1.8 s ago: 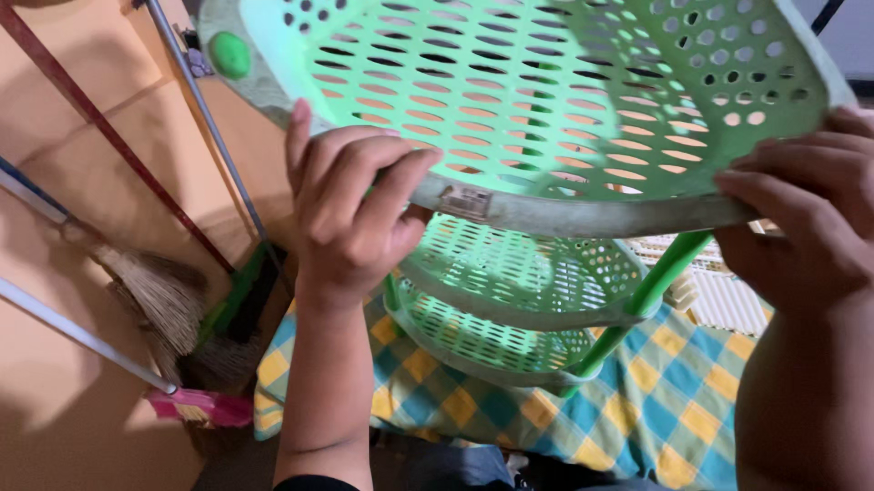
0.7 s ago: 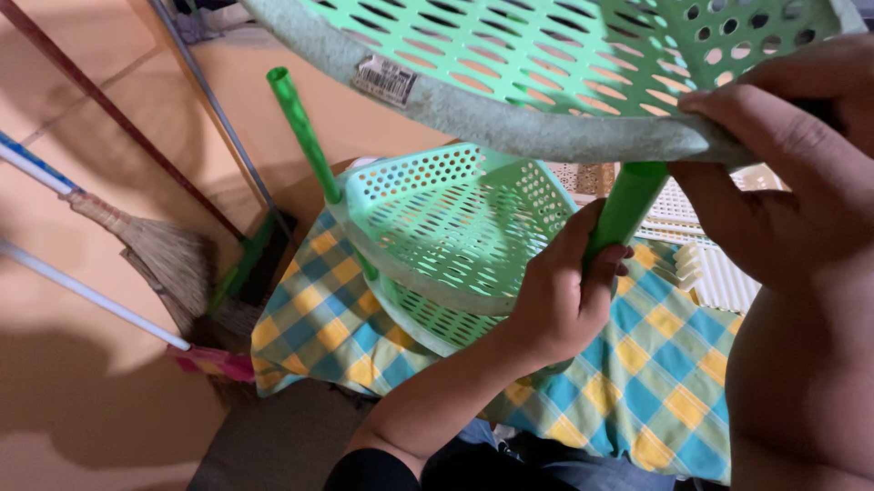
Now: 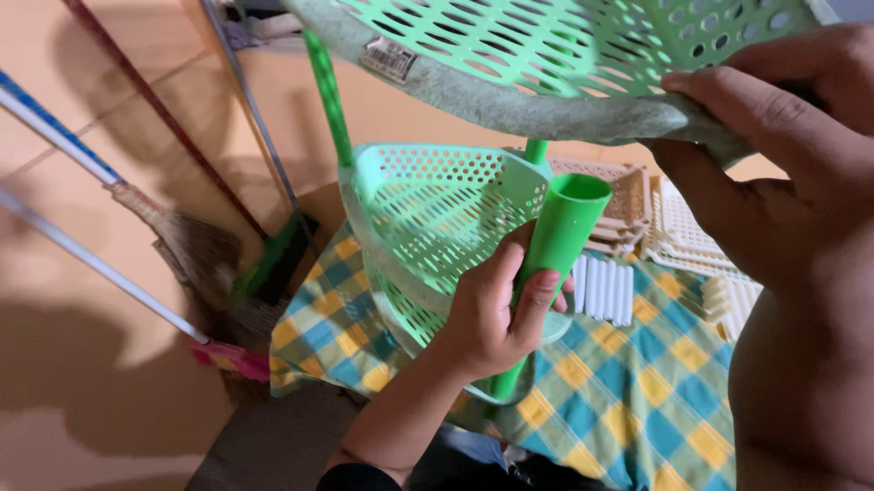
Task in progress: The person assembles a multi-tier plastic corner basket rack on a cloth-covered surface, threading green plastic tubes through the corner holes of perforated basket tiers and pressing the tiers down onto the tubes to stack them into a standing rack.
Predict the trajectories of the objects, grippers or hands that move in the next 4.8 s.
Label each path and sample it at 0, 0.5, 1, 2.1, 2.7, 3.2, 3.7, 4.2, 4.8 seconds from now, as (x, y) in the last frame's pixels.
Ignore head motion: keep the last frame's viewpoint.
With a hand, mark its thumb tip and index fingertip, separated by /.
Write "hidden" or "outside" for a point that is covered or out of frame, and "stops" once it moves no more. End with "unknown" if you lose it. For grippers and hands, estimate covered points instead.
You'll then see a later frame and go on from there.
green perforated corner basket tier: (560, 55) (496, 27) (467, 36) (450, 60) (451, 65) (481, 57) (481, 62) (483, 79) (474, 71)
left hand: (556, 274)/(559, 232) (544, 272)/(544, 235) (549, 284)/(556, 257) (534, 275)/(545, 256) (538, 275)/(542, 262) (550, 268)/(549, 253) (553, 267)/(550, 256) (540, 272)/(551, 250) (480, 173)/(538, 252)
right hand: (669, 147)/(683, 91) (577, 121)/(583, 54) (533, 107)/(520, 36) (533, 135)/(513, 69) (543, 163)/(507, 91) (540, 166)/(514, 100) (527, 174)/(500, 109) (597, 155)/(550, 117) (596, 141)/(550, 90)

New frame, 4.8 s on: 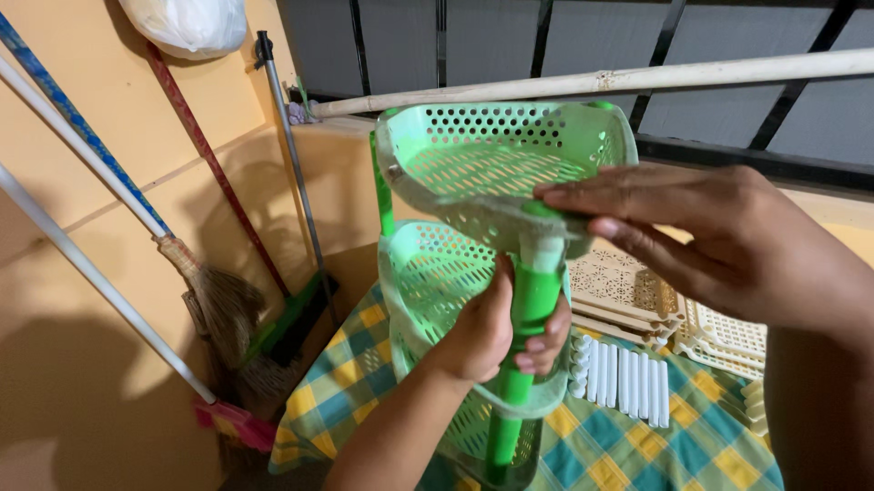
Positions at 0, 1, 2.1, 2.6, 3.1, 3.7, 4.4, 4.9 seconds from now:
green perforated corner basket tier: (498, 175) (498, 174) (496, 173) (495, 173) (499, 174) (505, 173) (551, 143) (463, 132)
green plastic corner rack with tube posts: (467, 311) (466, 312) (465, 309) (463, 311) (464, 315) (470, 323) (491, 330) (443, 312)
left hand: (497, 254)/(548, 333) (487, 255)/(549, 335) (483, 249)/(546, 332) (475, 252)/(538, 337) (486, 268)/(555, 333) (529, 313)/(586, 328) (432, 350)/(441, 325) (437, 341)/(446, 324)
right hand: (603, 241)/(563, 195) (604, 262)/(567, 212) (591, 266)/(566, 229) (586, 277)/(559, 233) (548, 420)/(623, 333) (508, 422)/(532, 375) (600, 397)/(614, 353) (530, 363)/(551, 325)

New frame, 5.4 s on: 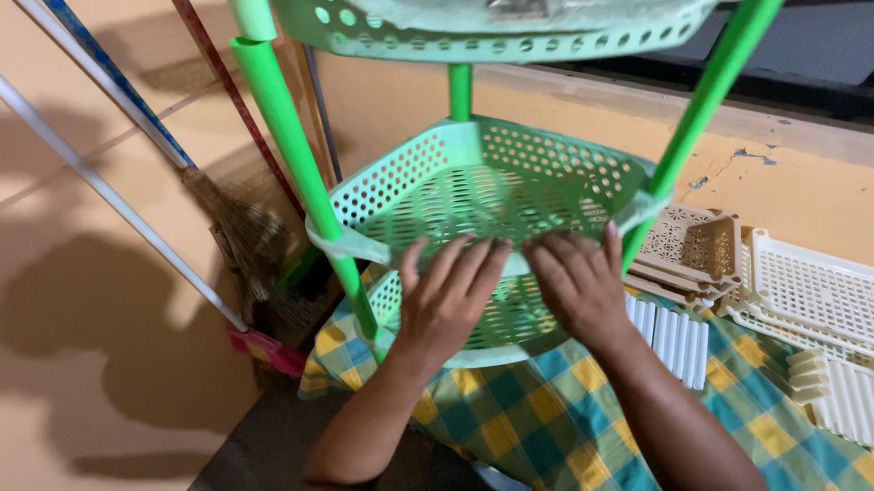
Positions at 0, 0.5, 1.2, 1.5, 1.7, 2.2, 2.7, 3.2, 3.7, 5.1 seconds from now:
green perforated corner basket tier: (498, 25) (455, 24) (467, 2) (469, 30) (478, 31) (438, 38) (417, 32) (412, 34) (393, 29) (384, 42)
green plastic corner rack with tube posts: (485, 225) (471, 232) (456, 238) (457, 235) (460, 235) (415, 245) (413, 244) (412, 248) (414, 248) (409, 255)
left hand: (484, 264)/(499, 240) (448, 270)/(462, 250) (408, 244)/(335, 193) (409, 200)/(399, 162) (427, 214)/(437, 195) (419, 223)/(447, 210) (417, 240)/(444, 228) (413, 236)/(442, 229) (409, 237)/(450, 233) (372, 213)/(444, 250)
right hand: (543, 260)/(531, 241) (520, 260)/(523, 229) (511, 258)/(507, 238) (521, 267)/(515, 249) (526, 282)/(520, 257) (536, 160)/(536, 74) (468, 141)/(406, 69) (466, 151)/(394, 77) (443, 162)/(364, 101) (393, 154)/(362, 131)

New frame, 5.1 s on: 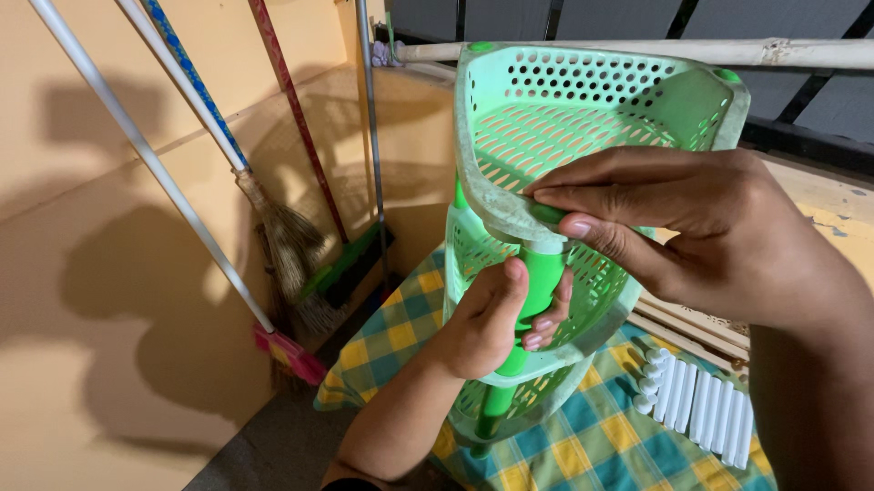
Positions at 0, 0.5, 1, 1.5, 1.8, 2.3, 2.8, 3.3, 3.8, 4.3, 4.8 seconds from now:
green perforated corner basket tier: (590, 136) (593, 139) (587, 154) (597, 161) (600, 160) (598, 158) (593, 161) (590, 167) (579, 154) (586, 158) (503, 163)
green plastic corner rack with tube posts: (539, 300) (537, 300) (536, 314) (540, 329) (539, 334) (535, 330) (547, 312) (544, 314) (531, 318) (520, 310) (481, 289)
left hand: (516, 260)/(567, 298) (520, 270)/(564, 305) (502, 263)/(554, 308) (507, 267)/(559, 313) (504, 273)/(554, 319) (509, 277)/(557, 316) (511, 289)/(567, 315) (511, 298)/(572, 318) (509, 438)/(508, 332) (494, 353)/(492, 332) (510, 335)/(528, 321)
right hand: (577, 225)/(551, 202) (569, 233)/(548, 210) (569, 297)/(583, 214) (566, 312)/(576, 226) (566, 315)/(564, 224) (549, 352)/(584, 251) (529, 398)/(532, 370) (525, 386)/(525, 374) (553, 398)/(566, 383) (575, 379)/(609, 368) (552, 374)/(575, 347)

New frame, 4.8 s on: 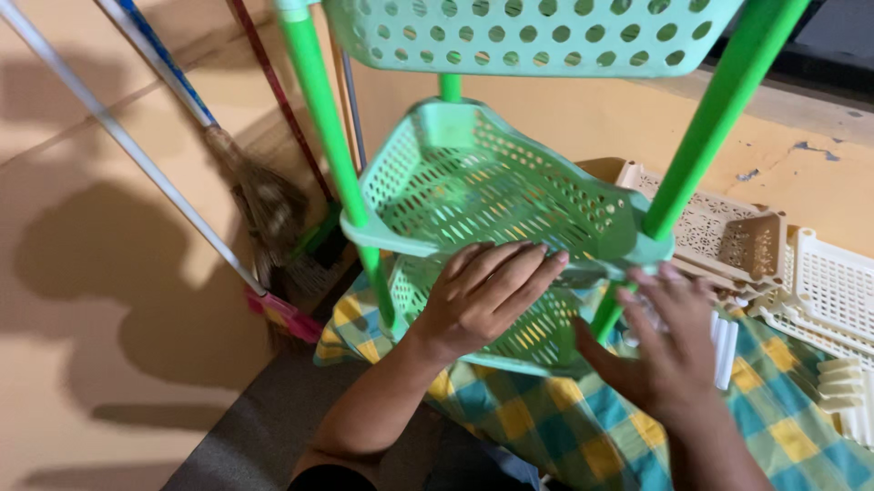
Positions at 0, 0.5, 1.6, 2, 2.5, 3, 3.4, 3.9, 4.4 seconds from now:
green perforated corner basket tier: (526, 30) (492, 80) (428, 165) (436, 145) (436, 150) (422, 159) (422, 160) (429, 163) (455, 159)
green plastic corner rack with tube posts: (498, 218) (482, 236) (428, 279) (422, 261) (418, 255) (412, 256) (407, 257) (410, 252) (419, 240)
left hand: (538, 275)/(566, 254) (523, 294)/(537, 266) (403, 255)/(438, 274) (432, 227)/(463, 256) (435, 219)/(464, 267) (433, 223)/(462, 268) (427, 228)/(458, 273) (424, 234)/(456, 276) (428, 235)/(464, 276)
right hand: (591, 321)/(630, 285) (562, 269)/(569, 257) (515, 262)/(528, 244) (539, 261)/(547, 213) (471, 217)/(445, 186) (485, 223)/(433, 195) (472, 238)/(426, 202) (458, 255)/(429, 211) (458, 263)/(444, 218)

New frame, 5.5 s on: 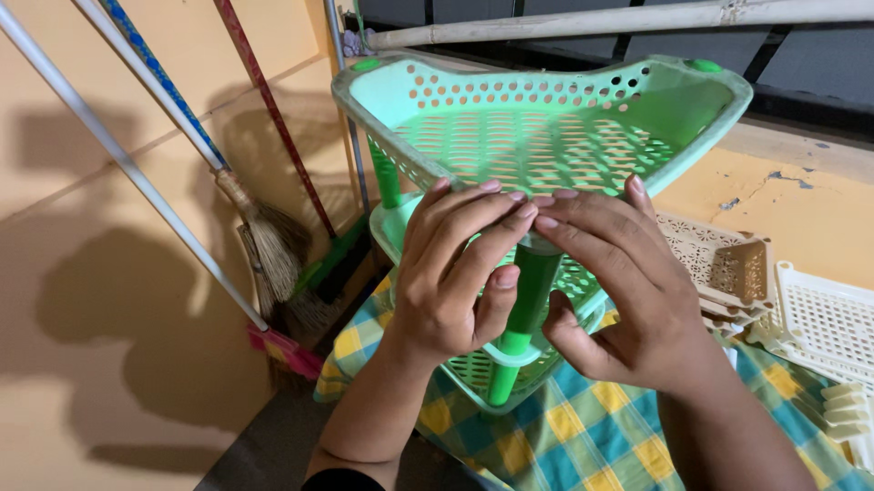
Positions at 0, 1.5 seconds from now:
green perforated corner basket tier: (539, 136) (614, 88)
left hand: (518, 259)/(529, 206) (562, 295)/(621, 348)
right hand: (561, 300)/(546, 224) (655, 314)/(632, 204)

